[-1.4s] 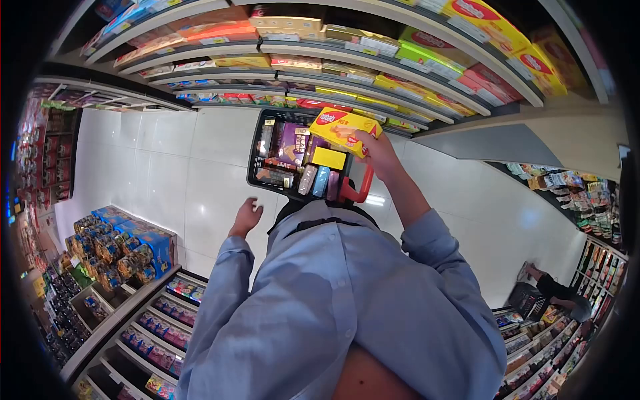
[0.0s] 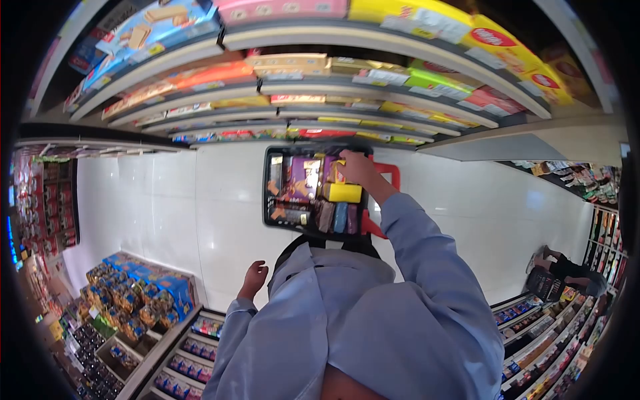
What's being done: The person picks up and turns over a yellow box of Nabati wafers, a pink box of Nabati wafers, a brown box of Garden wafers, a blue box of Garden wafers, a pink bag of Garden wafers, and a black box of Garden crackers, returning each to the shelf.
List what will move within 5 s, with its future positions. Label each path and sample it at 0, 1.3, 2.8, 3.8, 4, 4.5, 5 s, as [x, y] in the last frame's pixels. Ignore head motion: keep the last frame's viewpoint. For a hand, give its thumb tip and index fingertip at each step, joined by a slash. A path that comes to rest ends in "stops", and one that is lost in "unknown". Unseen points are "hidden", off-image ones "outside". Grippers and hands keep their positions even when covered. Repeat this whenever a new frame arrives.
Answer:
yellow Nabati wafer box: hidden [572, 80] [433, 215] [431, 217] [433, 235] [428, 237] [383, 223]
left hand: [265, 268]/[262, 261] [314, 255]/[306, 248] [401, 222]/[406, 206] [404, 240]/[399, 214] [398, 238]/[403, 230] [391, 234]/[391, 219] [343, 221]/[346, 225]
right hand: [338, 165]/[342, 155] [575, 93]/[582, 89] [480, 221]/[477, 194] [473, 232]/[478, 203] [466, 257]/[490, 245] [462, 254]/[487, 232] [421, 224]/[413, 217]

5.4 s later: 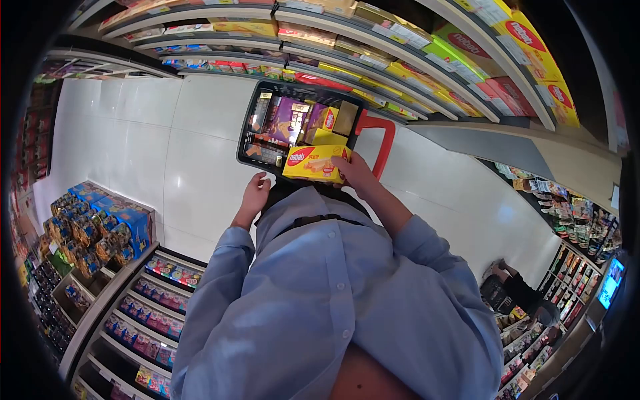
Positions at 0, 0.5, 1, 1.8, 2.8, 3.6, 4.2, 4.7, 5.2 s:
yellow Nabati wafer box: [316, 163] [319, 125] [319, 111] [371, 127] stops
black shopping basket with red handle: [301, 132] [301, 132] [301, 132] [301, 132] [305, 131] [343, 145] [349, 146] stops
left hand: [268, 180]/[265, 173] [220, 226]/[218, 224] [211, 228]/[210, 224] [248, 192]/[246, 187] [275, 206]/[271, 198] [272, 211]/[268, 203] [348, 203]/[342, 193] [306, 226]/[298, 220] [309, 198]/[302, 190]
right hand: [332, 158]/[336, 161] [311, 111]/[327, 111] [313, 102]/[330, 98] [381, 132]/[396, 116] [381, 151]/[379, 149] [424, 169]/[428, 167] [502, 122]/[513, 106] [496, 86]/[497, 79] [503, 99]/[511, 84]

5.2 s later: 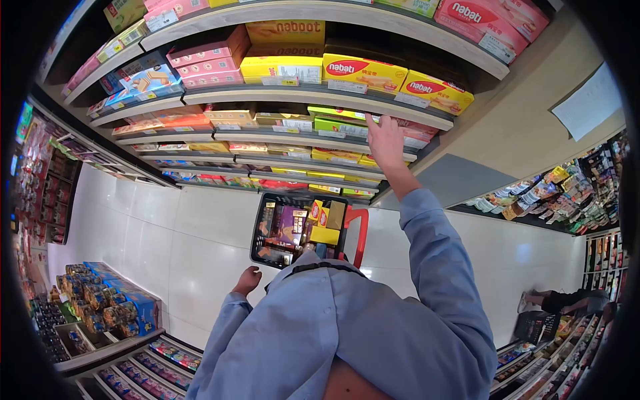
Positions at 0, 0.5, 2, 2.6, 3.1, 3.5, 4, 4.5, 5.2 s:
green Nabati lemon wafer box: [340, 113] [339, 114] [330, 154] [329, 218] [337, 218] [349, 225] [361, 214] [328, 227] [290, 228]
left hand: [261, 273]/[257, 268] [259, 287]/[255, 283] [260, 261]/[256, 254] [288, 207]/[299, 212] [300, 209]/[305, 204] [320, 251]/[330, 226] [321, 248]/[336, 239] [293, 216]/[297, 214] [245, 326]/[239, 324]
right hand: [372, 133]/[369, 115] [369, 131]/[368, 114] [356, 175]/[356, 147] [373, 194]/[367, 189] [385, 206]/[368, 206] [399, 204]/[373, 199] [418, 212]/[397, 194] [359, 228]/[357, 211] [296, 227]/[319, 210]

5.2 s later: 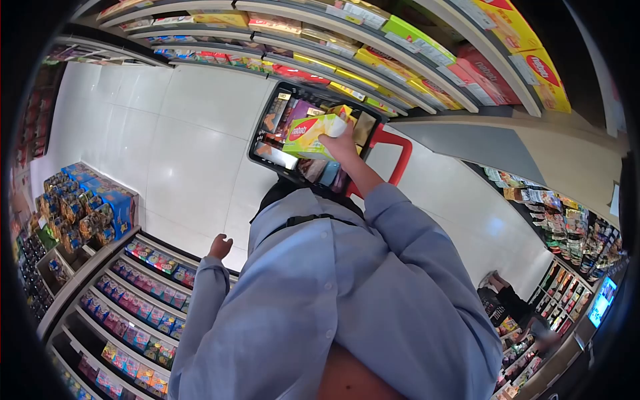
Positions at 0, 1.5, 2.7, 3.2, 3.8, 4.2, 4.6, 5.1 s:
green Nabati lemon wafer box: [314, 137] [296, 140] stops
pink Nabati wafer box: [490, 74] [490, 74] [492, 81] [495, 87] [497, 92] [494, 103] [442, 162] [409, 165]
left hand: [232, 239]/[224, 235] [269, 188]/[266, 179] [274, 205]/[268, 197] [267, 208]/[261, 200] [269, 207]/[264, 198] [269, 204]/[263, 195] [358, 167]/[352, 120] [380, 154]/[381, 137]
right hand: [322, 137]/[353, 122] [404, 128]/[411, 117] [490, 86]/[501, 77] [489, 93]/[504, 82] [498, 102]/[508, 83] [493, 119]/[507, 99] [463, 187]/[485, 135] [477, 196]/[481, 157]

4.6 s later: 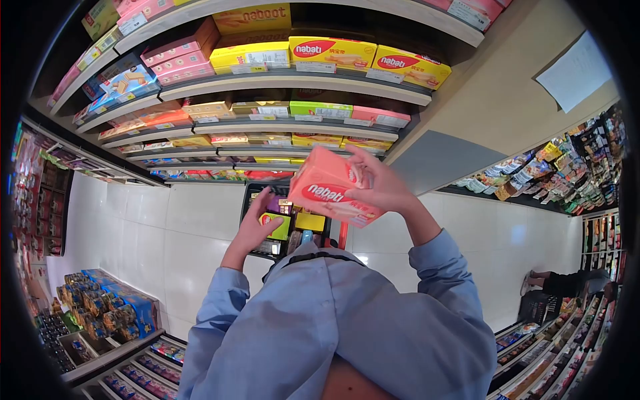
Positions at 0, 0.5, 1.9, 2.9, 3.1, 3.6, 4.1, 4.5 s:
pink Nabati wafer box: [337, 188] [314, 202] [332, 244] [254, 308] [265, 299] [337, 235] [355, 212] [362, 190]
left hand: [281, 219]/[269, 189] [275, 200]/[283, 191] [317, 295]/[317, 273] [241, 334]/[239, 304] [247, 321]/[246, 290] [333, 282]/[345, 254] [323, 218]/[320, 207] [336, 203]/[330, 183]
right hand: [349, 195]/[348, 149] [367, 195]/[368, 167] [361, 256]/[348, 231] [281, 321]/[273, 296] [294, 317]/[286, 282] [359, 240]/[364, 217] [406, 191]/[410, 173] [395, 203]/[392, 177]

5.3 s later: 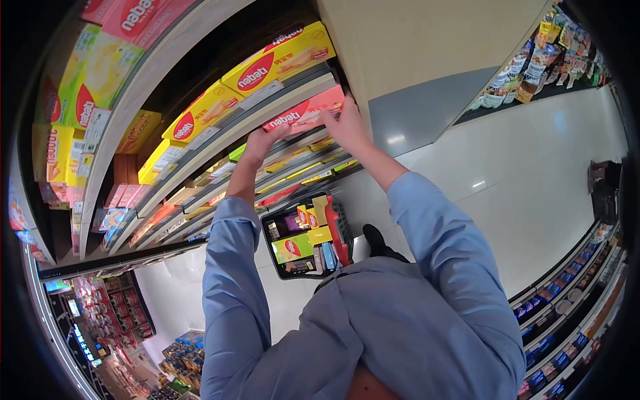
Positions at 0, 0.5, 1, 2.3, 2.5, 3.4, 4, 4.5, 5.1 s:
green Nabati lemon wafer box: [292, 248] [292, 248] [292, 248] [292, 248] [292, 248] [292, 247] [302, 246] [301, 247] [270, 255]
left hand: [287, 126]/[283, 118] [290, 116]/[280, 108] [272, 109]/[267, 103] [224, 137]/[216, 131] [227, 140]/[216, 132] [285, 252]/[273, 245] [292, 253]/[280, 250] [291, 251]/[285, 250] [255, 274]/[259, 271]
right hand: [325, 112]/[343, 92] [319, 100]/[331, 99] [311, 102]/[318, 105] [301, 101]/[300, 103] [293, 112]/[292, 114] [323, 223]/[322, 203] stops

